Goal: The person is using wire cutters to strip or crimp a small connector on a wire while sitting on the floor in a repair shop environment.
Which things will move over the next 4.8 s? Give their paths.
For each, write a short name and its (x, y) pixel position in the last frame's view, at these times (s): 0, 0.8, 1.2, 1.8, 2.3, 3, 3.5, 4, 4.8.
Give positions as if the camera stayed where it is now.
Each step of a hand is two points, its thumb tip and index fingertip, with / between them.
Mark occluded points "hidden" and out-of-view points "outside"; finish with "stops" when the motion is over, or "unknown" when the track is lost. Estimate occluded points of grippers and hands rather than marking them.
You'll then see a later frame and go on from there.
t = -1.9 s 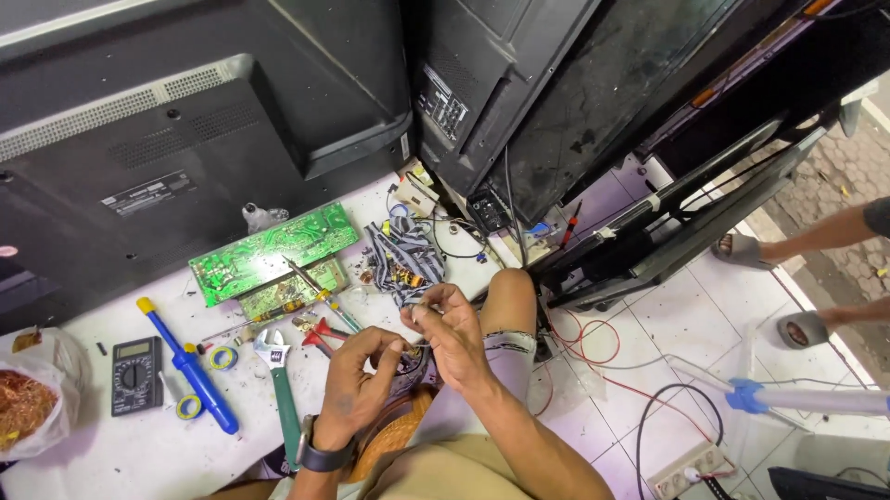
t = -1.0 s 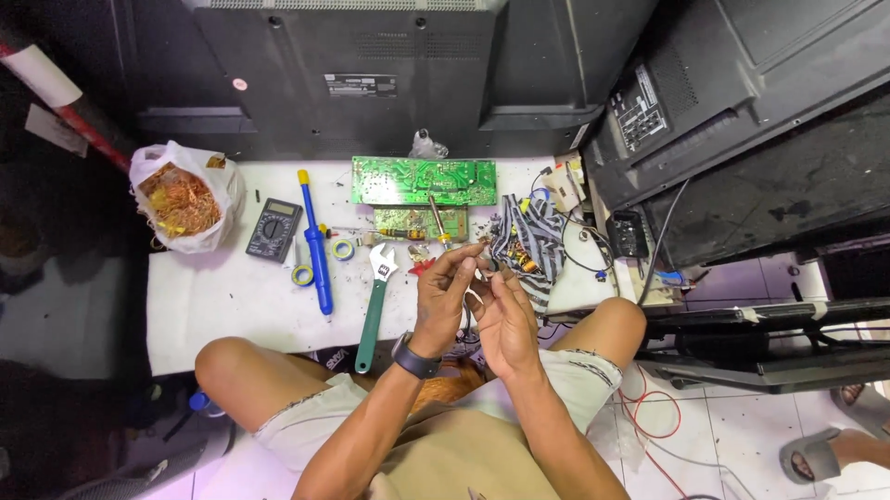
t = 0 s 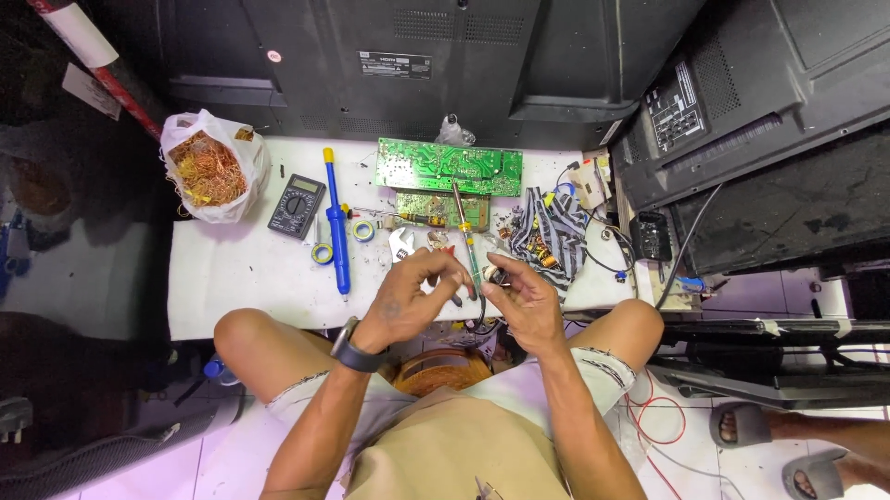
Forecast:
small round transformer coil with white tape: (494, 275) (488, 278) (481, 280) (489, 268) (478, 272) (466, 299) (458, 304) (481, 297) (440, 297)
left hand: (466, 274)/(472, 278) (457, 254)/(474, 229) (426, 251)/(452, 222) (436, 249)/(450, 243) (450, 278)/(448, 257) (436, 283)/(441, 273) (417, 283)/(422, 272) (384, 262)/(372, 241) (439, 280)/(447, 276)
right hand: (484, 287)/(493, 256) (485, 284)/(486, 264) (474, 283)/(473, 267) (480, 277)/(488, 251) (470, 282)/(478, 257) (435, 292)/(435, 279) (436, 299)/(431, 286) (476, 303)/(473, 279) (498, 262)/(500, 244)

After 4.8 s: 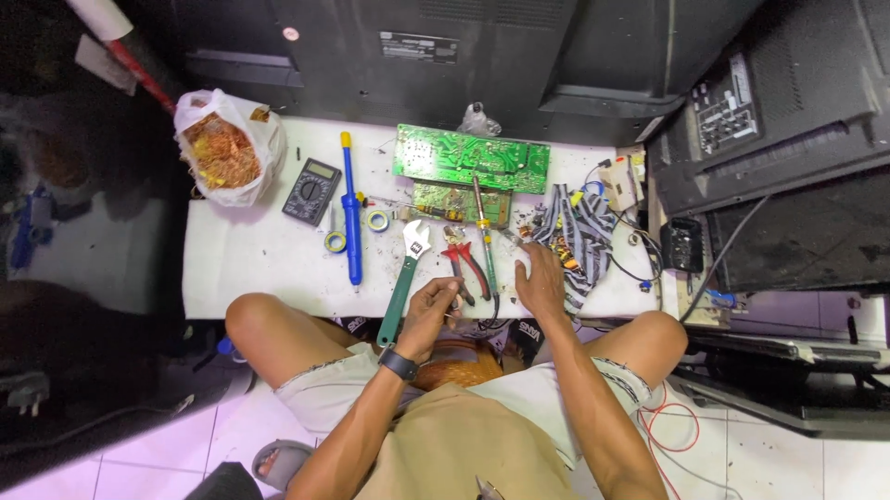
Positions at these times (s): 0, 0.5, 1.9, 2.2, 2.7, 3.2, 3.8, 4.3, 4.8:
small round transformer coil with white tape: (455, 301) (454, 298) (451, 281) (453, 284) (457, 289) stops
thin metal cutter blade: (516, 242) (522, 242) (460, 295) (464, 299) (466, 303) (472, 306) stops
left hand: (455, 284)/(463, 279) (453, 298)/(457, 284) (444, 286)/(449, 269) (447, 289)/(452, 272) (454, 296)/(454, 273) (456, 295)/(458, 272) (461, 310)/(456, 294) (460, 303)/(455, 289) (458, 301)/(453, 287)
right hand: (518, 264)/(522, 246) (525, 258)/(528, 252) (468, 307)/(457, 272) (472, 308)/(459, 279) (472, 320)/(462, 286) (476, 321)/(467, 284) (476, 324)/(469, 289) (467, 320)/(461, 285) (472, 321)/(462, 282)

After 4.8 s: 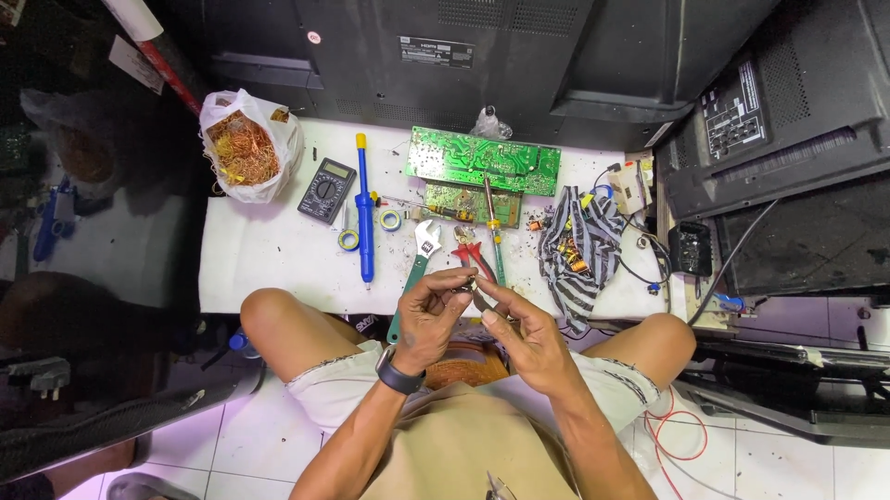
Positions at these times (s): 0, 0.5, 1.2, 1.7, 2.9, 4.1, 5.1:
thin metal cutter blade: (481, 300) (482, 295) (511, 294) (486, 300) (504, 291) (529, 295) (481, 295)
left hand: (469, 292)/(465, 279) (473, 291)/(471, 279) (461, 281)/(468, 272) (468, 285)/(471, 273) (465, 283)/(472, 270) (479, 298)/(475, 280) (465, 284)/(469, 258)
right hand: (483, 310)/(474, 273) (483, 306)/(476, 270) (516, 298)/(508, 266) (492, 312)/(485, 281) (513, 300)/(502, 275) (497, 284)/(494, 283) (484, 306)/(476, 276)

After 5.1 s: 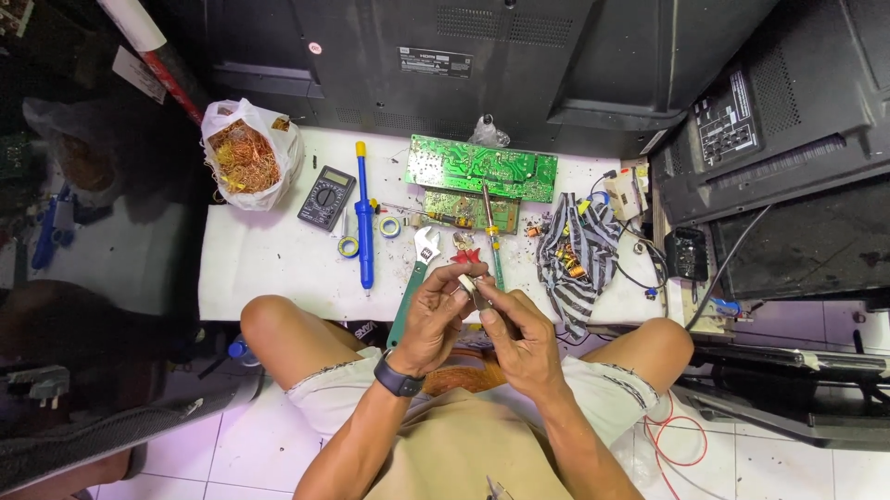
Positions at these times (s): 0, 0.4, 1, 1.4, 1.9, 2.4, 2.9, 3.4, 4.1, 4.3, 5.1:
small round transformer coil with white tape: (466, 285) (466, 291) (470, 301) (470, 292) (483, 289) (482, 286) (480, 283) (479, 285) (489, 290) (485, 287) (511, 303)
thin metal cutter blade: (481, 300) (481, 307) (485, 312) (494, 304) (496, 303) (500, 300) (496, 301) (497, 302) (503, 311) (506, 308) hidden
left hand: (466, 289)/(469, 264) (465, 299)/(465, 271) (476, 309)/(473, 287) (474, 301)/(469, 273) (475, 293)/(478, 276) (481, 294)/(473, 254) (478, 292)/(472, 281) (486, 293)/(475, 268) (495, 301)/(484, 284) (491, 297)/(481, 275) (513, 312)/(510, 295)
right hand: (485, 311)/(477, 281) (485, 317)/(474, 289) (488, 319)/(481, 296) (497, 309)/(488, 286) (494, 318)/(493, 288) (501, 318)/(507, 280) (497, 312)/(496, 279) (500, 311)/(493, 280) (514, 317)/(504, 289) (516, 309)/(500, 283) (532, 301)/(523, 271)

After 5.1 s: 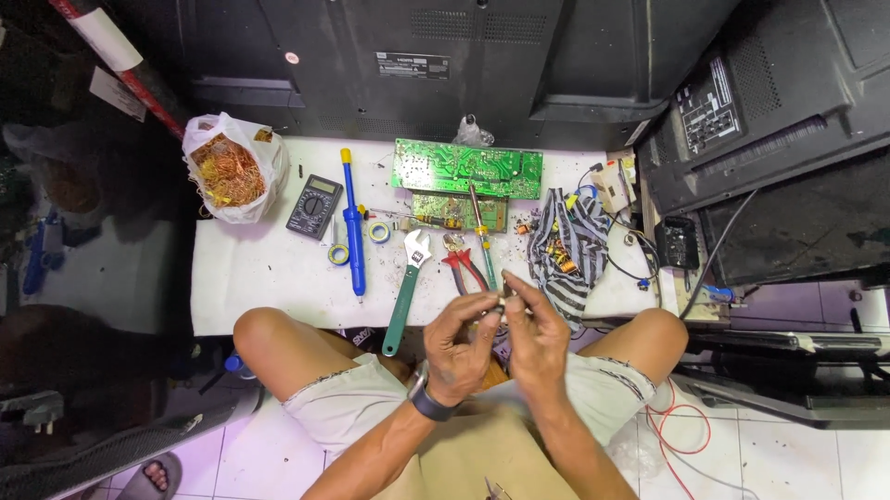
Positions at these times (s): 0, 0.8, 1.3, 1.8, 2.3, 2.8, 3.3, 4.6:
small round transformer coil with white tape: (496, 304) (474, 288) (476, 285) (475, 279) (484, 286) stops
thin metal cutter blade: hidden (496, 296) (495, 297) (500, 297) (505, 298) (505, 309) (512, 310) (520, 303)
left hand: (499, 313)/(495, 296) (474, 289)/(473, 271) (475, 284)/(478, 268) (467, 277)/(477, 262) (481, 288)/(484, 267) (486, 295)/(481, 271) (487, 292)/(492, 271) (487, 295)/(491, 279)
right hand: (517, 301)/(507, 272) (498, 306)/(488, 279) (507, 304)/(493, 282) (524, 303)/(511, 276) (493, 295)/(501, 284) (503, 293)/(500, 288) (506, 293)/(510, 292) (505, 290)/(503, 288)

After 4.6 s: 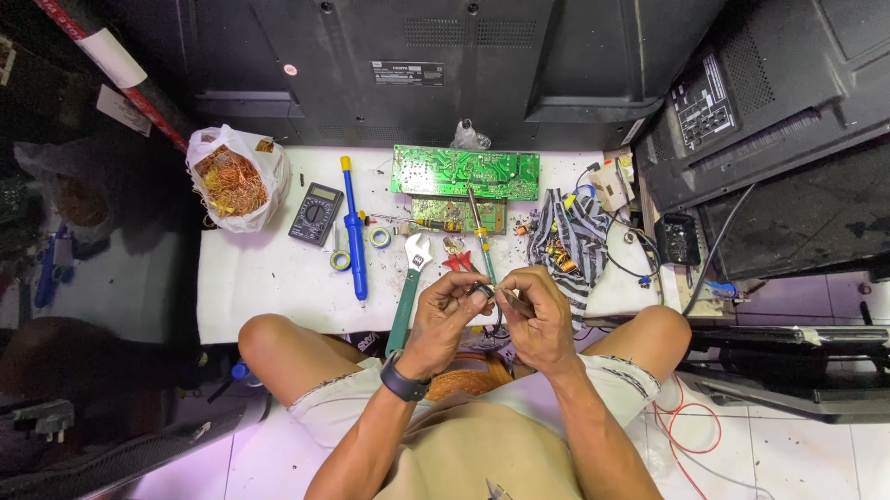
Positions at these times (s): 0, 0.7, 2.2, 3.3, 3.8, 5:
small round transformer coil with white tape: (483, 292) (484, 289) (457, 271) (454, 278) (462, 279) (458, 285)
thin metal cutter blade: (515, 301) (524, 308) (544, 296) (467, 293) (473, 291) (491, 277)
left hand: (483, 295)/(486, 279) (485, 295)/(482, 269) (446, 274)/(461, 267) (454, 278)/(451, 278) (468, 281)/(457, 278) (462, 287)/(448, 281)
right hand: (500, 289)/(497, 287) (507, 293)/(503, 292) (523, 292)/(509, 292) (473, 304)/(465, 277) (483, 296)/(469, 273) (500, 281)/(485, 257)

